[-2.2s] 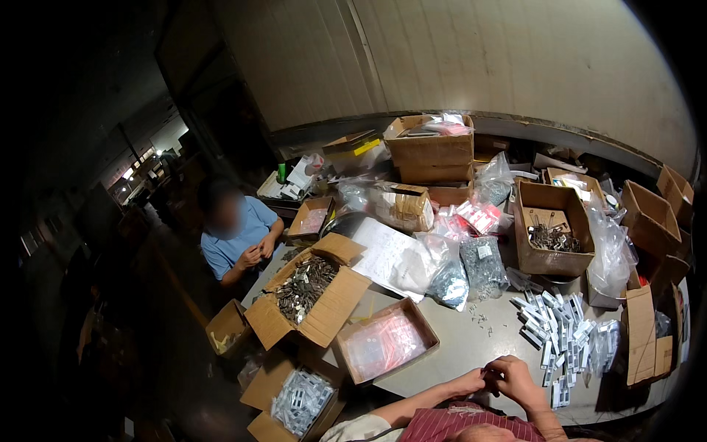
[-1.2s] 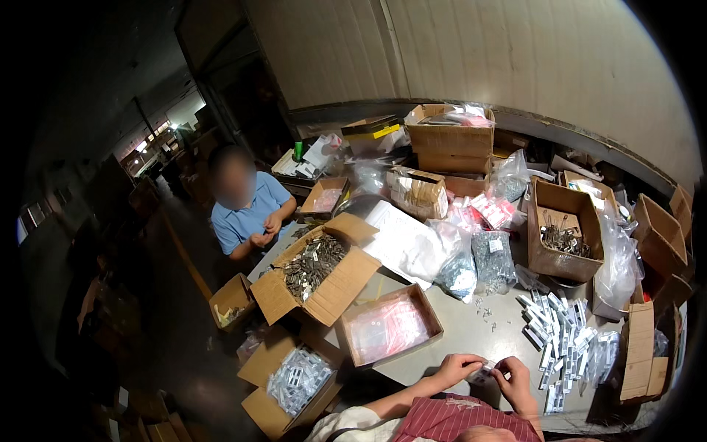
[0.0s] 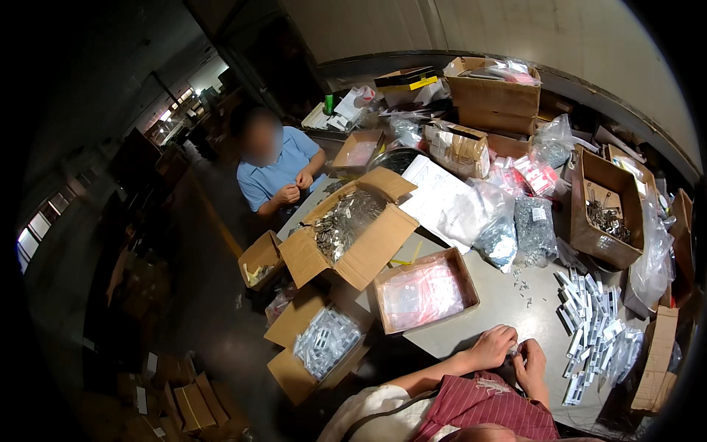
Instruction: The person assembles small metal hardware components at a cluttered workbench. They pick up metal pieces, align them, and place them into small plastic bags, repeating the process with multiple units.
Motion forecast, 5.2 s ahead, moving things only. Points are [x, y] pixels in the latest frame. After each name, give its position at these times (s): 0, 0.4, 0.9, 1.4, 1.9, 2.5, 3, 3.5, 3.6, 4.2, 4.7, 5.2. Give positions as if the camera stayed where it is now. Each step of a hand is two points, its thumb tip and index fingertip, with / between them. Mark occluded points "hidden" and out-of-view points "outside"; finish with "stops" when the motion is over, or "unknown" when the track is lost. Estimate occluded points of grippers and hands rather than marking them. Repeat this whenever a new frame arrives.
clear plastic bag with white hardware pieces: [513, 352] [505, 356] [512, 341] [393, 279] [342, 294] [307, 352] hidden hidden hidden hidden hidden hidden
small clear zip bag: hidden hidden hidden hidden hidden hidden [434, 291] [431, 306] [430, 307] [438, 323] [445, 347] [472, 361]
left hand: [511, 342]/[511, 339] [507, 335]/[506, 332] [503, 337]/[505, 342] [406, 301]/[402, 281] [357, 312]/[352, 295] [314, 346]/[318, 341] [348, 317]/[350, 312] [421, 305]/[423, 304] [423, 303]/[432, 311] [433, 322]/[438, 317] [443, 328]/[437, 329] [474, 352]/[460, 346]
right hand: [517, 356]/[521, 352] [517, 362]/[520, 361] [533, 351]/[529, 351] [516, 338]/[510, 338] [470, 330]/[467, 330] [439, 301]/[440, 281] [430, 290]/[435, 287] [444, 303]/[443, 294] [446, 308]/[443, 299] [445, 321]/[447, 320] [450, 350]/[452, 351] [485, 360]/[492, 344]

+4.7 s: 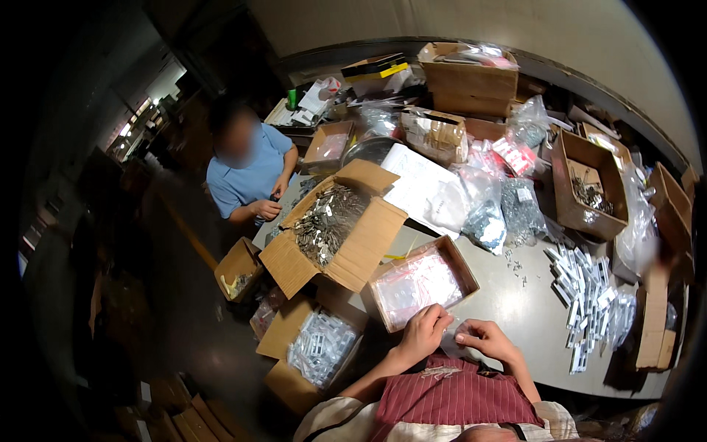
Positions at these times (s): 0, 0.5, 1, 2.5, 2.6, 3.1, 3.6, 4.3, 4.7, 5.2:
small clear zip bag: [454, 337] [483, 347] [483, 332] [514, 310] [512, 309] [504, 311] [504, 310] [501, 318] [499, 316] [530, 310]
white rectangular hardware piece: hidden hidden hidden hidden hidden hidden hidden hidden [553, 315] [539, 323]
white rectangular hardware piece: hidden hidden hidden hidden hidden hidden hidden [536, 320] [539, 328] [542, 336]
left hand: [450, 318]/[443, 320] [483, 338]/[468, 333] [480, 327]/[488, 312] [515, 318]/[520, 301] [514, 319]/[519, 302] [507, 318]/[513, 305] [506, 317]/[513, 305] [503, 323]/[508, 310] [505, 323]/[506, 311] [535, 320]/[522, 307]
right hand: [459, 339]/[460, 339] [496, 343]/[500, 327] [489, 355]/[481, 332] [525, 305]/[525, 300] [529, 303]/[531, 297] [520, 324]/[523, 309] [519, 316]/[523, 310] [534, 325]/[539, 312] [545, 328]/[555, 324] [534, 346]/[547, 334]

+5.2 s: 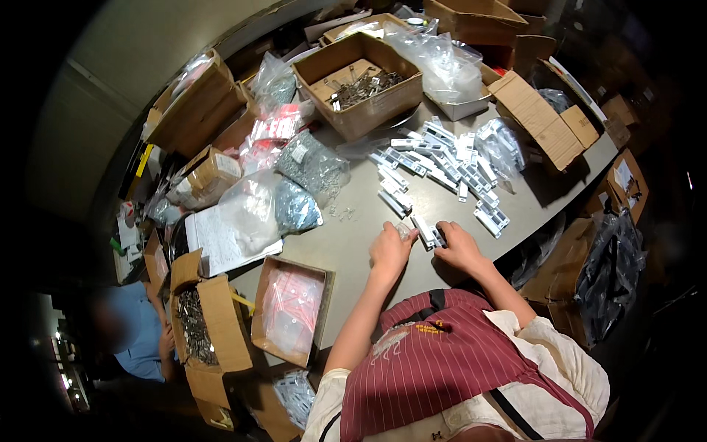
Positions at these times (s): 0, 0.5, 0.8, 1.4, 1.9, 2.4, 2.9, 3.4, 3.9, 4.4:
small clear zip bag: [402, 230] [414, 231] [401, 239] [408, 256] [411, 259] [396, 257] [401, 266] [406, 269] stops
white rectangular hardware piece: [422, 230] [429, 236] [422, 246] [429, 253] [427, 254] [414, 252] [421, 264] [427, 268] stops
white rectangular hardware piece: [436, 236] [444, 253] [458, 246] [442, 253] [440, 253] [444, 265] [450, 254] [441, 266] stops
left hand: [414, 233]/[393, 234] [427, 228]/[424, 232] [419, 241]/[424, 233] [427, 251]/[428, 246] [427, 254]/[421, 247] [411, 248]/[406, 247] [418, 260]/[416, 255] [423, 264]/[420, 261] stops
right hand: [438, 251]/[440, 230] [436, 255]/[434, 250] [451, 230]/[441, 234] [436, 246]/[431, 240] [435, 249]/[436, 240] [438, 257]/[430, 252] [442, 260]/[443, 258] [434, 263]/[432, 263] stops

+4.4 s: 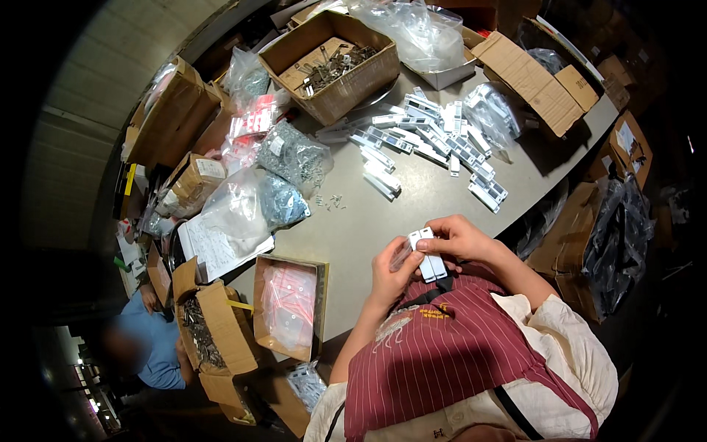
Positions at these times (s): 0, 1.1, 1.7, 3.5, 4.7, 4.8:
small clear zip bag: [400, 257] [395, 256] [398, 260] [396, 241] [412, 244] [416, 243]
white rectangular hardware piece: [422, 256] [422, 259] [422, 260] [421, 253] [472, 196] [467, 196]
white rectangular hardware piece: [434, 253] [434, 256] [434, 257] [428, 253] [479, 200] [475, 200]
right hand: [421, 245]/[423, 249] [419, 245]/[424, 251] [420, 246]/[423, 252] [416, 243]/[421, 239] [474, 210]/[474, 192] [468, 210]/[467, 193]

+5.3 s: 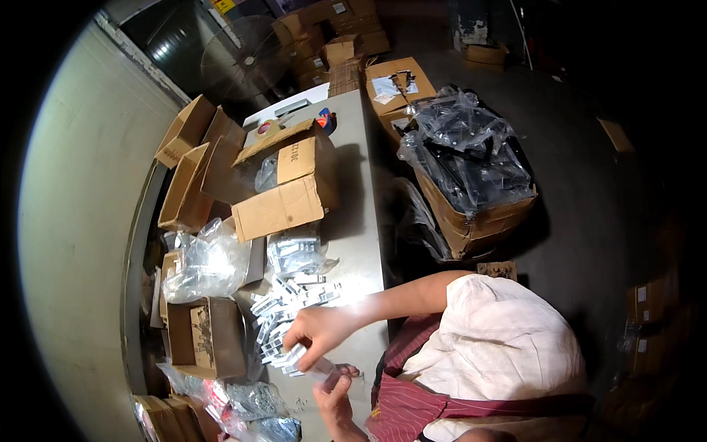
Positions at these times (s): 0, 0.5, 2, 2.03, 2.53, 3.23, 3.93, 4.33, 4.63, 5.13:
small clear zip bag: [329, 380] [317, 371] [310, 404] [310, 406] [331, 434] outside outside hidden hidden hidden
white rectangular hardware piece: [305, 362] [297, 356] [309, 407] [310, 410] hidden hidden hidden hidden hidden hidden
white rectangular hardware piece: [309, 357] [306, 348] [310, 399] [311, 402] hidden hidden hidden hidden hidden hidden
small clear zip bag: hidden hidden hidden hidden hidden hidden hidden outside outside [352, 438]
left hand: [346, 379]/[343, 370] [329, 370]/[334, 353] [301, 410]/[293, 403] [300, 412]/[294, 406] outside/[325, 441] outside outside outside outside outside/[348, 441]
right hand: [307, 370]/[299, 357] [292, 348]/[282, 340] [296, 398]/[292, 394] [298, 400]/[293, 396] [331, 431]/[325, 434] outside outside outside outside [354, 440]/[343, 436]

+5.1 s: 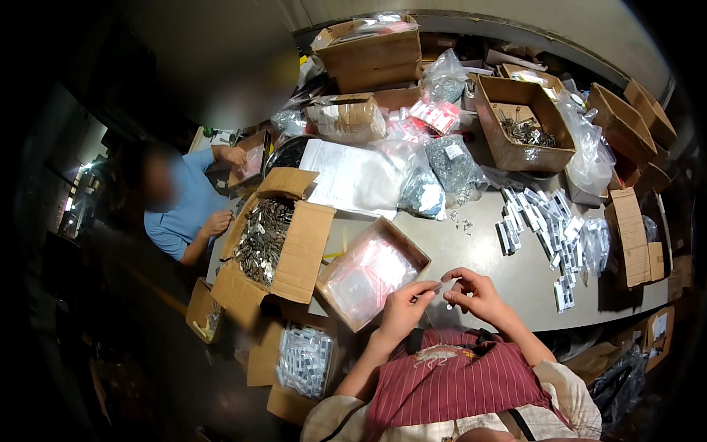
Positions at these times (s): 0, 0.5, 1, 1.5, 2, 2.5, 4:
small clear zip bag: [444, 293] [461, 299] [460, 285] [460, 287] [455, 293] [452, 294] [455, 274]
left hand: [431, 292]/[435, 285] [458, 280]/[452, 281] [462, 287]/[456, 273] [469, 300]/[465, 273] [461, 305]/[460, 277] [460, 301]/[459, 278] [461, 280]/[462, 261]
right hand: [446, 297]/[444, 281] [467, 295]/[465, 285] [482, 301]/[464, 282] [477, 230]/[472, 223] [488, 237]/[477, 224] [485, 249]/[474, 239] [481, 266]/[478, 263]

